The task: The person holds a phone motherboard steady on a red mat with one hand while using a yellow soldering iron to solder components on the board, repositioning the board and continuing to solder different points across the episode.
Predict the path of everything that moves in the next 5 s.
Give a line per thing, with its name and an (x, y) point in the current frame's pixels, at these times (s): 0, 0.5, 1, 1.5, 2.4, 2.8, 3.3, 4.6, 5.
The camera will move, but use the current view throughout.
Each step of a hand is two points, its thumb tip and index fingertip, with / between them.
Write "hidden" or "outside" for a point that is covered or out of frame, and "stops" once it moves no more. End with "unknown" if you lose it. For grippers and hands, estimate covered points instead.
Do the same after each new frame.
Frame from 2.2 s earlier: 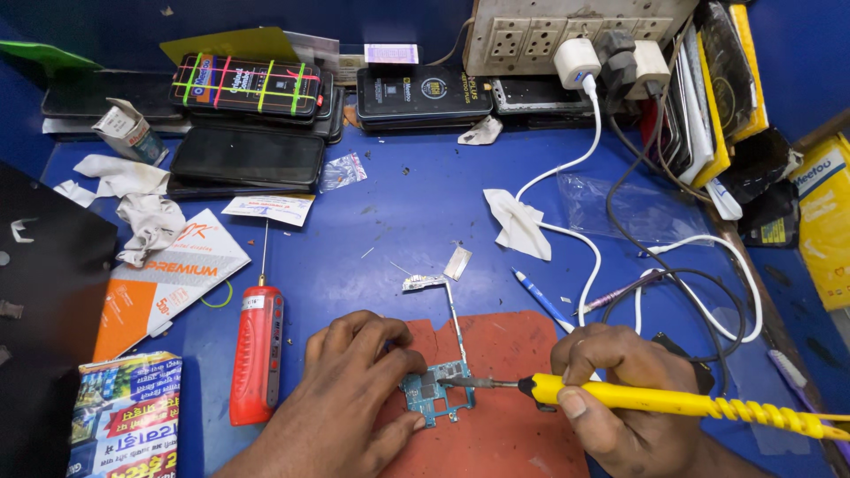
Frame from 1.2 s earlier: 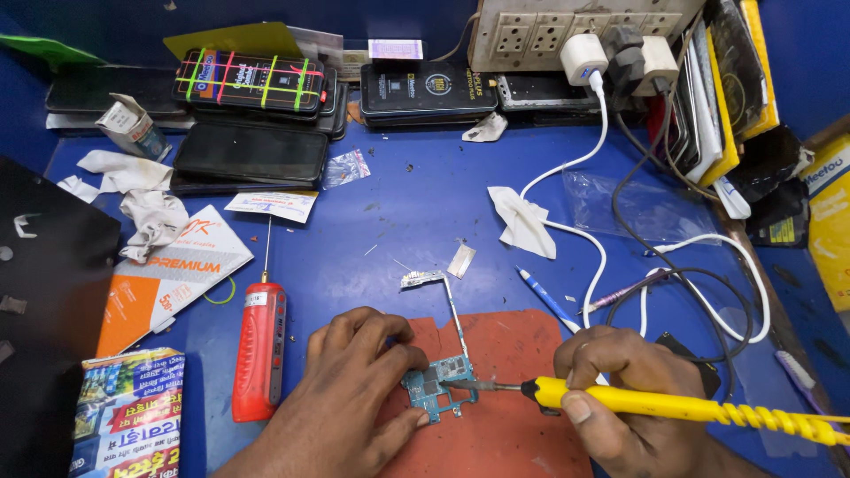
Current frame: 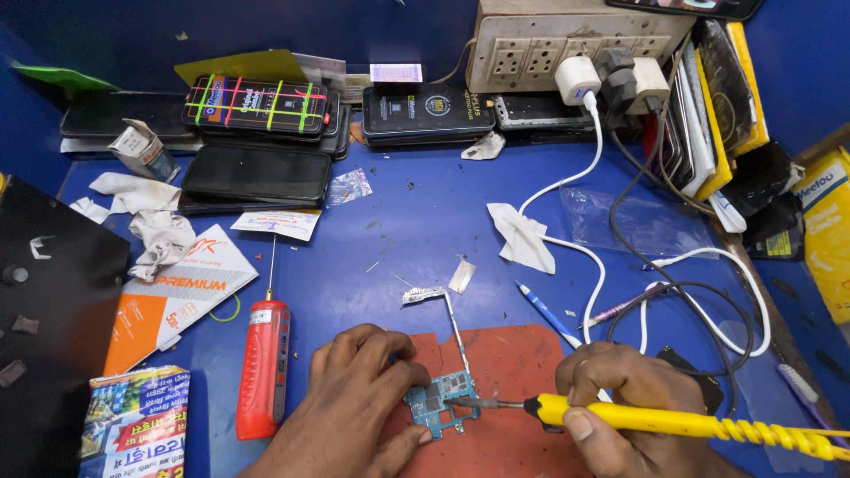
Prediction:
yellow soldering iron: (634, 417) (635, 417) (634, 421) (632, 422) (633, 420) (633, 420) (632, 416) (633, 414) (651, 412)
left hand: (416, 440)/(419, 384) (417, 440)/(420, 383) (416, 442)/(420, 383) (415, 442)/(419, 384) (415, 439)/(418, 383) (418, 439)/(420, 380) (419, 442)/(422, 385) (417, 444)/(423, 385) (440, 452)/(420, 406)
right hand: (572, 409)/(585, 399) (577, 409)/(587, 398) (576, 412)/(587, 400) (574, 412)/(584, 401) (574, 412)/(585, 399) (572, 410)/(584, 399) (574, 409)/(582, 396) (579, 407)/(587, 388) (602, 397)/(608, 380)

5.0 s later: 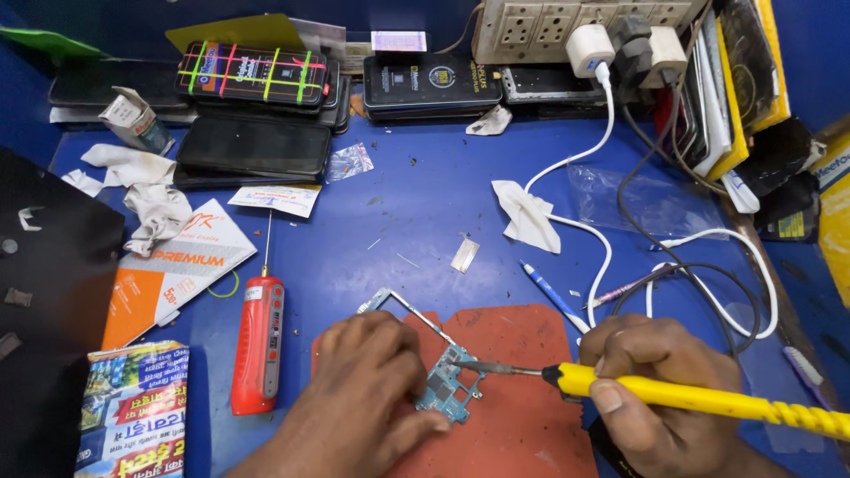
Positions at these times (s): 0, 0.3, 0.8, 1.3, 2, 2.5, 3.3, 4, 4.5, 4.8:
yellow soldering iron: (653, 392) (661, 393) (671, 398) (674, 395) (674, 403) (660, 411) (659, 414) (653, 413) stops
blue phone motherboard: (449, 382) (451, 384) (453, 388) (463, 415) stops
left hand: (440, 428)/(420, 384) (415, 415)/(435, 326) (435, 440)/(427, 350) (413, 448)/(471, 378) (418, 446)/(468, 367) (417, 442)/(443, 402) (419, 437)/(432, 415) stops
right hand: (605, 377)/(611, 360) (611, 380)/(621, 361) (628, 392)/(634, 375) (639, 405)/(638, 389) (632, 411)/(633, 394) (618, 422)/(620, 404) (611, 416)/(616, 403) (605, 417)/(612, 404) stops

